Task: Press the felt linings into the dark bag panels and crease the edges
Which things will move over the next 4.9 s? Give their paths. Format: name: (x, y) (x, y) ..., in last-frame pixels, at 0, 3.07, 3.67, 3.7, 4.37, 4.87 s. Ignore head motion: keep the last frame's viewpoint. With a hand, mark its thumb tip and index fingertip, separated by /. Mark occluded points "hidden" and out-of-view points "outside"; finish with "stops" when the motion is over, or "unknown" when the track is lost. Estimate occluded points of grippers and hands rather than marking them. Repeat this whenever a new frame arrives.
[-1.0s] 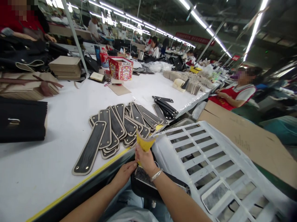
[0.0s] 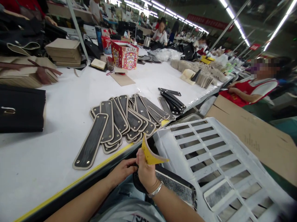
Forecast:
black handbag: (163, 187) (165, 199) (170, 194) (171, 194) outside (170, 193)

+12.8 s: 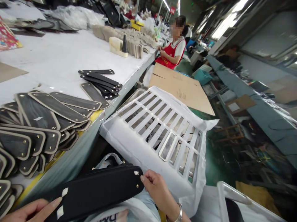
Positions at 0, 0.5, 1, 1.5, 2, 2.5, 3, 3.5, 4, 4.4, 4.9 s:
black handbag: (111, 167) (111, 167) (111, 167) (104, 173) (103, 172) (103, 170) (102, 172) (103, 171) (100, 172) (102, 170) (105, 168)
black studded base panel: (97, 191) (101, 190) (104, 194) (99, 199) (100, 194) (100, 193) (99, 195) (100, 194) (103, 191) (103, 191) (101, 192)
right hand: (142, 177)/(145, 184) (142, 176)/(144, 185) (143, 178)/(145, 185) (144, 178)/(145, 185) (144, 177)/(147, 184) (143, 174)/(147, 183) (142, 171)/(148, 182) (144, 174)/(142, 169) (141, 169)/(139, 168) (135, 167)/(134, 167) (136, 167)/(133, 166)

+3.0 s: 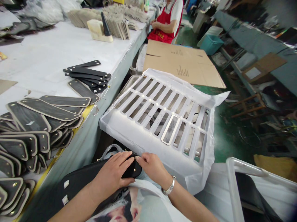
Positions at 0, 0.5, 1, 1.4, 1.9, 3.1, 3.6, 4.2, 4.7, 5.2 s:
black handbag: (102, 162) (103, 161) (101, 162) (103, 160) (106, 158) (108, 157) (103, 158) (96, 160) (103, 161) (104, 160)
black studded base panel: (95, 182) (96, 181) (100, 178) (102, 177) (98, 179) (97, 178) (90, 179) (82, 183) (84, 184) (85, 180)
left hand: (130, 176)/(133, 160) (129, 176)/(133, 160) (134, 181)/(133, 157) (135, 182)/(131, 156) (53, 189)/(47, 199) (44, 188)/(50, 202) (53, 189)/(48, 203) (55, 190)/(46, 204) (43, 196)/(43, 199) (50, 193)/(46, 195)
right hand: (138, 157)/(145, 166) (139, 159)/(137, 155) (135, 155)/(135, 155) (128, 154)/(131, 154) stops

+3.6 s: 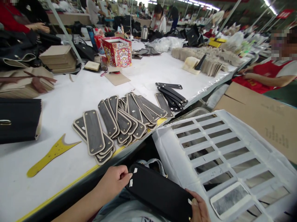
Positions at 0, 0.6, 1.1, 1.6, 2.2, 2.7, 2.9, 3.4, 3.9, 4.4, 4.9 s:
black handbag: (159, 174) (155, 172) (158, 179) (159, 177) (161, 175) (162, 177) (163, 179) (164, 180) (167, 180) (168, 178) (155, 173)
left hand: (131, 173)/(125, 181) (131, 175)/(123, 180) (128, 175)/(122, 174) (130, 175)/(125, 173) (132, 171)/(134, 165) (134, 170)/(135, 166) (134, 170)/(135, 166) (132, 173)/(135, 165) (133, 171)/(136, 166) stops

